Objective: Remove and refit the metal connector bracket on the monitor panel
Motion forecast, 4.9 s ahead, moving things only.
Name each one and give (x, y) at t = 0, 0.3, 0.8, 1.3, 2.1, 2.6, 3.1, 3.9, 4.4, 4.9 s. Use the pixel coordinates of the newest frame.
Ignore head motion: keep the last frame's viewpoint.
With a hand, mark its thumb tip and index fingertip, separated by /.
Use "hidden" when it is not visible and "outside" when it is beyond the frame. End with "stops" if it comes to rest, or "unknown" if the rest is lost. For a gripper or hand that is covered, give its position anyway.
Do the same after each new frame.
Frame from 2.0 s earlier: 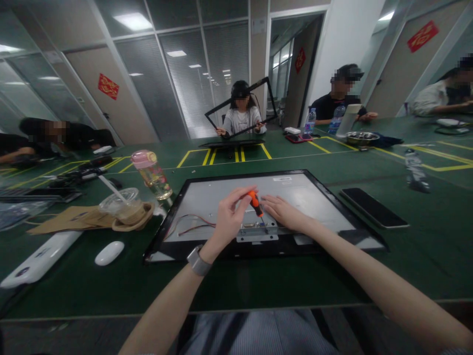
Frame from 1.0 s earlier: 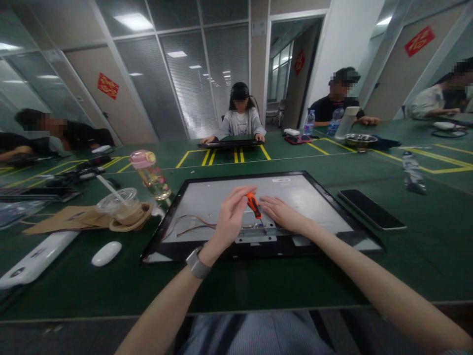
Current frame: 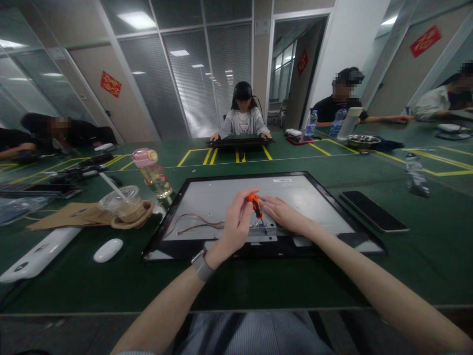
left hand: (252, 203)/(259, 192) (247, 198)/(252, 193) (245, 196)/(251, 190) (241, 196)/(250, 188) (247, 197)/(253, 193) (242, 195)/(249, 188) (244, 197)/(251, 190) (246, 196)/(251, 192) (244, 197)/(250, 193) (252, 200)/(256, 191)

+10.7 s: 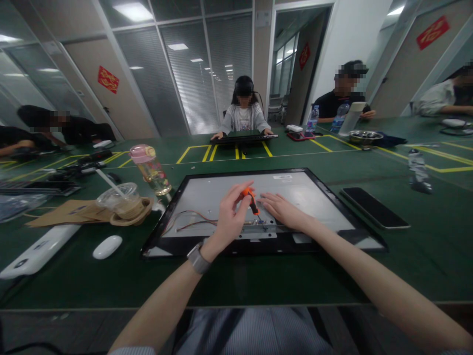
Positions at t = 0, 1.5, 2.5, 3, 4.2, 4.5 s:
orange and black screwdriver: (254, 208) (255, 207) (256, 208) (257, 205) (259, 207) (249, 199)
left hand: (248, 197)/(254, 183) (249, 198)/(252, 184) (255, 203)/(258, 189) (252, 203)/(259, 184) (259, 204)/(259, 196) (240, 187)/(237, 177)

